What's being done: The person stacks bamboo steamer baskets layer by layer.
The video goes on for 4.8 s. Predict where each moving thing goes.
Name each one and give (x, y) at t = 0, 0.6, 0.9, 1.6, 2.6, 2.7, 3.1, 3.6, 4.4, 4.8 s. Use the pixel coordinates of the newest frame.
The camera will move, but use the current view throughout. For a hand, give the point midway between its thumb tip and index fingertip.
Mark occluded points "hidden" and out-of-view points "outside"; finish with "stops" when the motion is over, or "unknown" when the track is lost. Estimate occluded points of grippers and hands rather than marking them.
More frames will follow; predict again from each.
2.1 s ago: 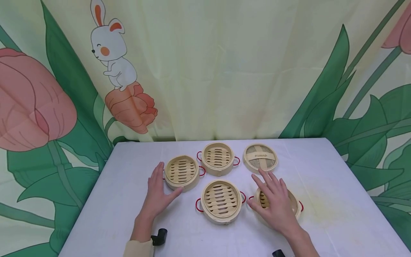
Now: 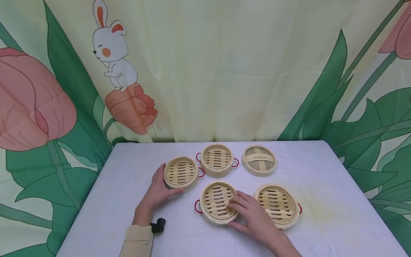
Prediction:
bamboo steamer basket with red handles: (220, 202) (218, 201) (217, 197) (211, 173) (189, 160) (186, 160) (182, 161) (180, 164) stops
right hand: (230, 219) (230, 219) (230, 216) (222, 193) (197, 176) (195, 175) (188, 175) (185, 178) stops

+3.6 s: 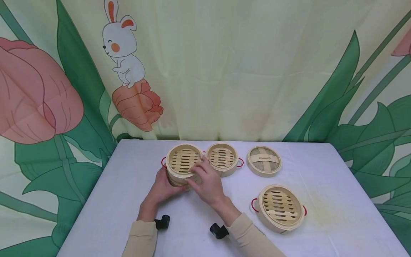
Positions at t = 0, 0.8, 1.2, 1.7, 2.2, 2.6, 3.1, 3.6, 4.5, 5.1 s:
left hand: (182, 174) (182, 174) (182, 174) (179, 174) (173, 168) (175, 166) (178, 165) (180, 166) unknown
right hand: (190, 176) (189, 178) (190, 177) (199, 168) (215, 163) (220, 160) (222, 161) (224, 164) (225, 170) (226, 171)

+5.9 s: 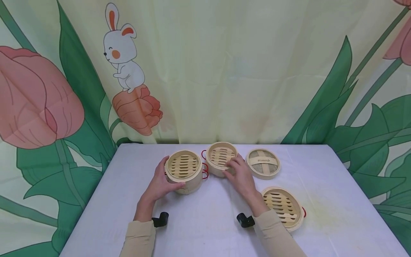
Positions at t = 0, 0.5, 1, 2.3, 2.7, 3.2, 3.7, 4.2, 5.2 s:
bamboo steamer basket with red handles: (222, 158) (224, 151) (220, 146) (204, 145) (198, 147) (192, 151) (188, 153) (184, 155) (181, 160)
right hand: (227, 170) (228, 164) (224, 159) (208, 159) (204, 161) (197, 165) (192, 167) (189, 170) (185, 174)

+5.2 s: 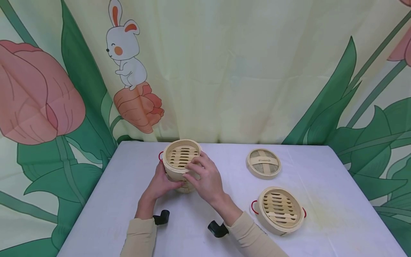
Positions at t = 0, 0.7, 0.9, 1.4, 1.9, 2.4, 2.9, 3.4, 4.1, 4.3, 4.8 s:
left hand: (178, 170) (178, 169) (179, 169) (179, 169) (177, 169) (173, 166) (169, 162) (172, 158) (176, 159) stops
right hand: (186, 173) (185, 173) (185, 172) (185, 172) (186, 168) (190, 166) (199, 165) (208, 165) (231, 166) (235, 168) (244, 170)

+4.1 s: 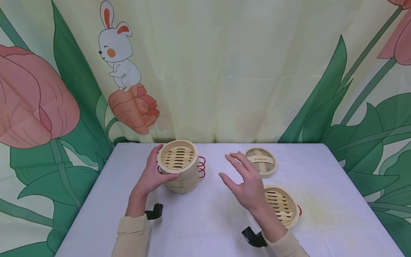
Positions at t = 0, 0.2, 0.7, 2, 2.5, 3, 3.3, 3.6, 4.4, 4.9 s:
right hand: (225, 166) (229, 167) (238, 169) (258, 184) (264, 195) (269, 200) (273, 206) (276, 210) (280, 213) (285, 215)

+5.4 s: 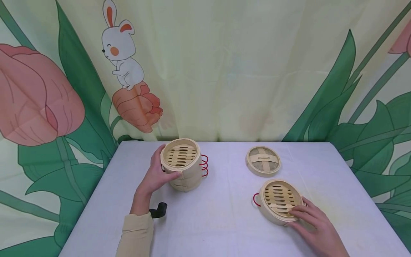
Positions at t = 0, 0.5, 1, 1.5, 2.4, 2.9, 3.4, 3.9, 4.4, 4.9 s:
bamboo steamer basket with red handles: (280, 201) (279, 199) (280, 196) (275, 187) (246, 157) (233, 149) (227, 144) (212, 140) (195, 141) (184, 143)
right hand: (292, 221) (290, 218) (291, 215) (287, 206) (253, 175) (239, 165) (232, 159) (216, 155) (197, 155) (186, 156)

